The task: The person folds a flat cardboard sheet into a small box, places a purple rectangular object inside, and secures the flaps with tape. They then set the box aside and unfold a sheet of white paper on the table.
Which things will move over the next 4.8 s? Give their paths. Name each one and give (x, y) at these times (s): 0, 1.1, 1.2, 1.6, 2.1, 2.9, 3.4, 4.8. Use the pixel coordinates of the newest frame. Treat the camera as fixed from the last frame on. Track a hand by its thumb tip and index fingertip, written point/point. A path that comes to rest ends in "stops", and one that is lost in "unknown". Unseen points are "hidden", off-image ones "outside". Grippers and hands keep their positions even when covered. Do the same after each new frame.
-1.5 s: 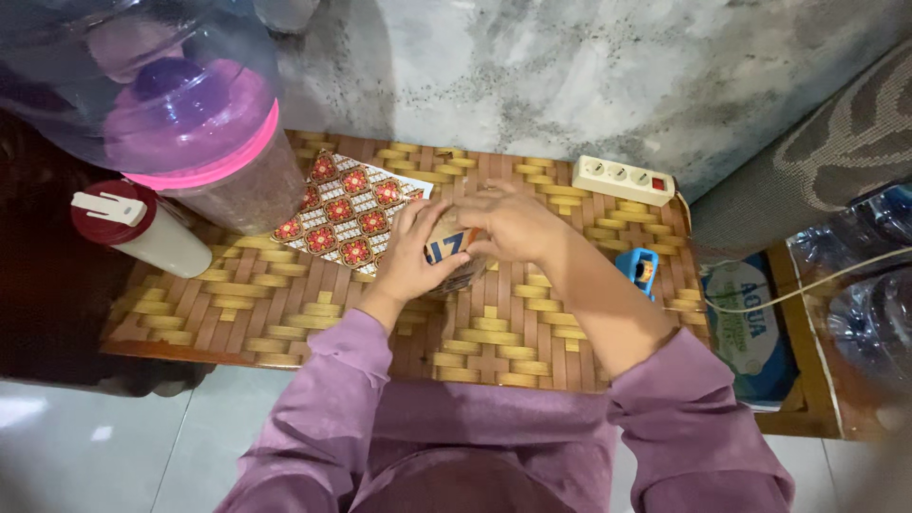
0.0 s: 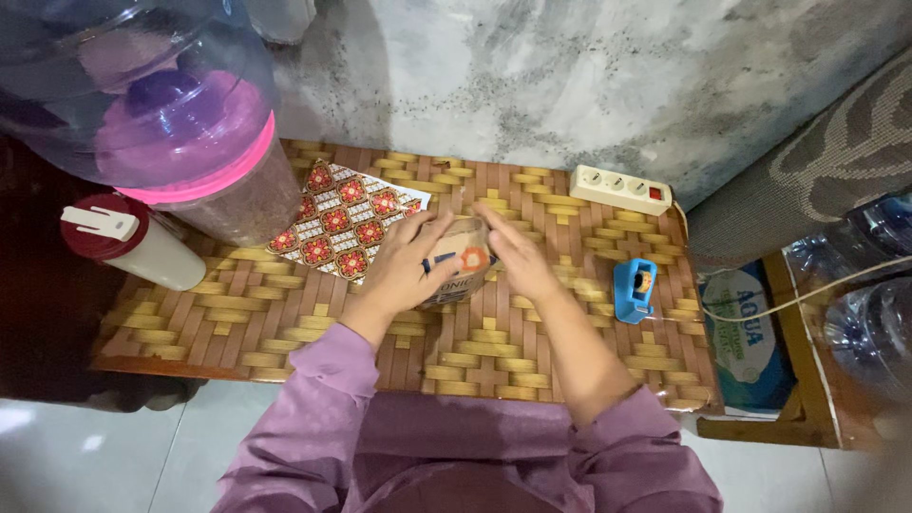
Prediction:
left hand: (458, 265)/(445, 212) (447, 256)/(456, 229) (450, 256)/(460, 229) (454, 253)/(465, 210) (461, 251)/(478, 232) (393, 217)/(424, 203) (430, 243)/(435, 240) (446, 303)/(435, 231)
right hand: (490, 237)/(483, 202) (490, 250)/(477, 225) (487, 252)/(474, 227) (483, 251)/(481, 203) (488, 278)/(492, 237) (481, 267)/(489, 265) (479, 263)/(486, 259) (481, 258)/(472, 256)

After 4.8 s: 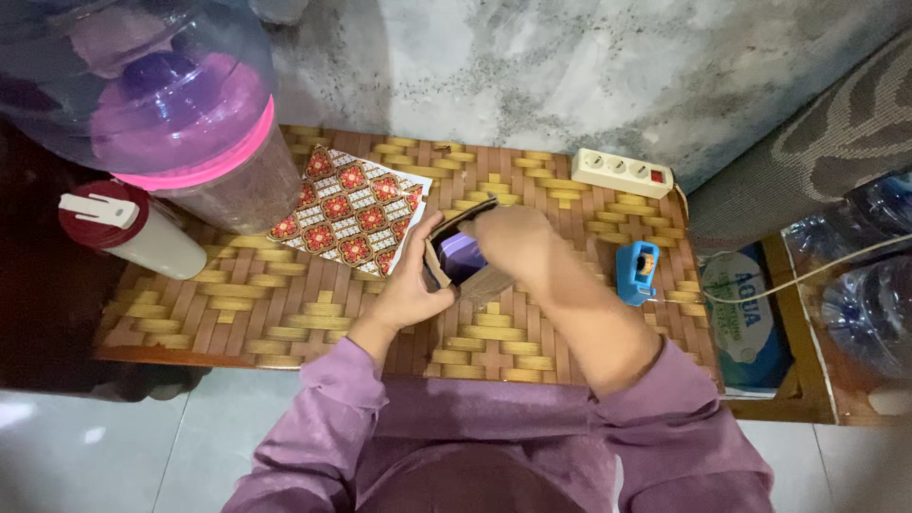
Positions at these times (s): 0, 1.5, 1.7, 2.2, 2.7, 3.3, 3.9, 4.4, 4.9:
brown printed cardboard box: (467, 254) (472, 250) (470, 249) (470, 248) (472, 243) (465, 241) (458, 237) stops
left hand: (450, 289)/(437, 216) (462, 255)/(420, 209) (463, 257)/(419, 212) (465, 249)/(439, 206) (460, 247)/(438, 206) (462, 244)/(409, 197) (454, 254)/(447, 236) (436, 251)/(436, 235) (435, 259)/(438, 254)
right hand: (484, 243)/(475, 241) (503, 281)/(518, 250) (497, 268)/(504, 248) (488, 252)/(495, 233) (483, 249)/(525, 202) (490, 233)/(508, 198) (508, 237)/(504, 203) (502, 247)/(488, 243) (475, 243)/(476, 241)

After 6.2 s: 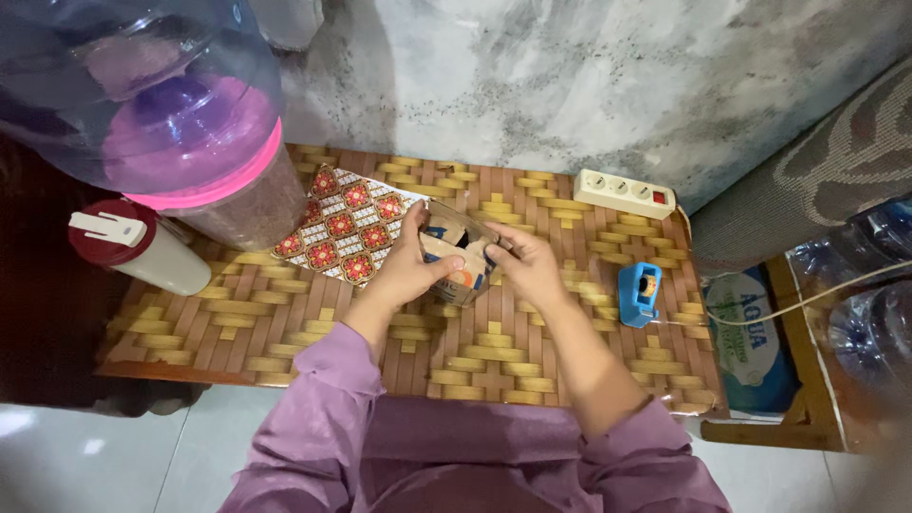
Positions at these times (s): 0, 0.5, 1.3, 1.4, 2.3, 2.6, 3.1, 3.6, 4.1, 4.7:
brown printed cardboard box: (457, 255) (457, 258) (460, 268) (456, 267) (472, 267) (472, 271) (470, 269) (472, 269) (480, 267) (480, 270)
left hand: (459, 263)/(417, 201) (464, 258)/(427, 206) (459, 253)/(449, 239) (451, 268)/(447, 251) (465, 262)/(454, 243) (461, 260)/(455, 250) (479, 288)/(471, 259) (478, 280)/(470, 267) stops
right hand: (488, 250)/(485, 226) (482, 246)/(479, 228) (474, 265)/(470, 246) (476, 266)/(471, 250) (494, 254)/(500, 232) (496, 256)/(502, 241) (498, 263)/(498, 259) (504, 246)/(495, 261) (684, 299)/(671, 302) (646, 301)/(646, 307)

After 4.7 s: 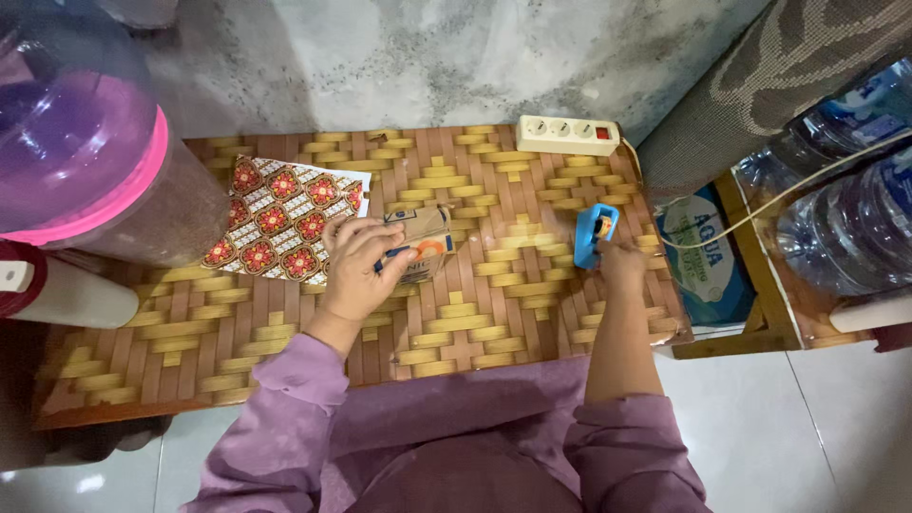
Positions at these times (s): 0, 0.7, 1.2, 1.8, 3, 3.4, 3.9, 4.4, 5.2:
brown printed cardboard box: (415, 242) (415, 242) (403, 237) (384, 238) (416, 232) (422, 252) (432, 250) (425, 247) (421, 250)
left hand: (414, 255)/(398, 243) (413, 256)/(396, 242) (413, 257)/(394, 244) (420, 258)/(380, 231) (432, 259)/(397, 229) (405, 263)/(423, 218) (440, 265)/(449, 227) (434, 278)/(429, 208) (426, 270)/(425, 219)
right hand: (601, 240)/(603, 246) (601, 262)/(599, 265) (536, 247)/(536, 238) (417, 213)/(421, 201) (453, 256)/(482, 253) (620, 242)/(636, 245) (614, 227)/(614, 233) (435, 234)/(436, 218) (461, 217)/(459, 212)

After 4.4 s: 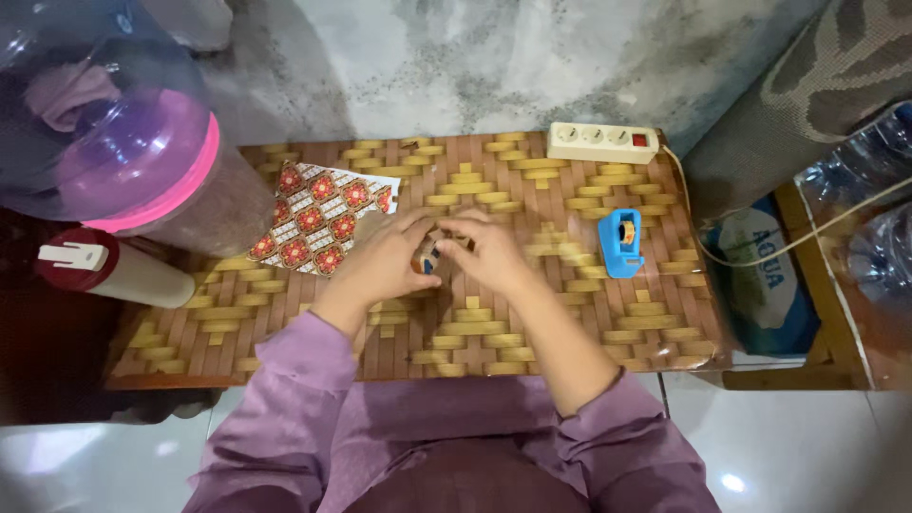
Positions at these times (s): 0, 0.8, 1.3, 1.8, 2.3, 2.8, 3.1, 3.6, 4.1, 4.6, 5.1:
brown printed cardboard box: (428, 256) (318, 270) (252, 304) (381, 303) (364, 292) (248, 289) (237, 285) (318, 228) (299, 275) stops
red patterned wrapping paper with white back: (322, 217) (322, 217) (322, 217) (322, 217) (322, 217) (322, 217) (316, 219) (326, 216) (367, 257) (321, 257) (326, 199)
left hand: (438, 287)/(436, 219) (432, 278)/(434, 229) (380, 240)/(389, 203) (372, 254)/(397, 275) (369, 255)/(390, 269) (375, 259)/(359, 238) (365, 277)/(341, 254) (360, 259)/(355, 254) (314, 273)/(321, 264) (266, 326)/(275, 297) (228, 305)/(214, 302)
right hand: (445, 244)/(447, 228) (471, 228)/(469, 223) (505, 241)/(510, 232) (489, 272)/(493, 253) (508, 244)/(512, 240) (460, 260)/(499, 204) (447, 332)/(428, 245) (473, 256)/(502, 195) (427, 277)/(448, 254) (446, 233)/(422, 249) (473, 230)/(479, 225)

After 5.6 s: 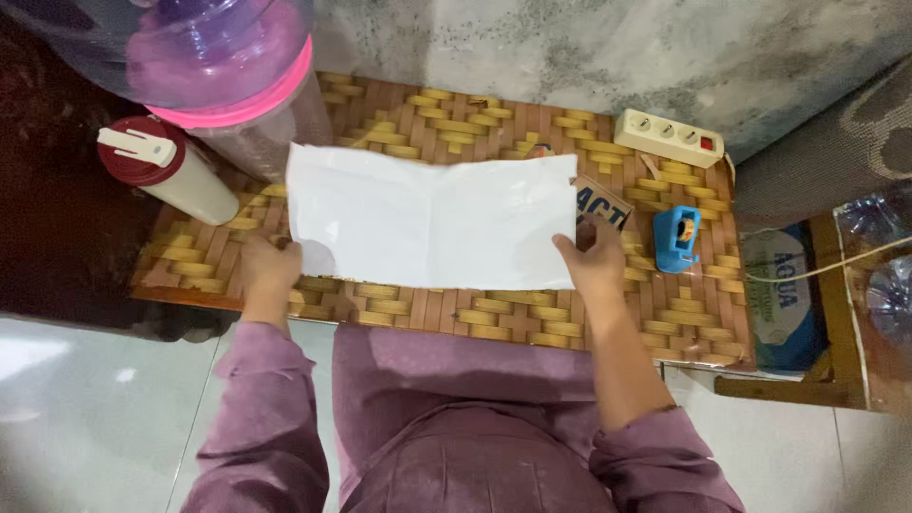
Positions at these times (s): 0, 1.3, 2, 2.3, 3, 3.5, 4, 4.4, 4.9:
brown printed cardboard box: (598, 208) (621, 148) (478, 204) (472, 206) (569, 172) (593, 169) stops
red patterned wrapping paper with white back: (432, 221) (440, 240) (436, 235) (436, 237) (422, 225) (356, 194) (357, 205) (375, 215) (381, 171)
left hand: (298, 239)/(262, 231) (443, 294)/(441, 256) (461, 301)/(455, 265) (461, 301)/(455, 266) (407, 280)/(405, 242) (374, 249)/(338, 237) (301, 261)/(238, 242) (311, 279)/(312, 257) (216, 221)/(293, 191)
right hand: (558, 241)/(583, 224) (607, 206)/(663, 153) (480, 260)/(517, 205) (474, 261)/(513, 202) (563, 209)/(612, 171) (548, 215)/(585, 192) (472, 271)/(486, 236) (425, 299)/(424, 238) (449, 272)/(451, 235)

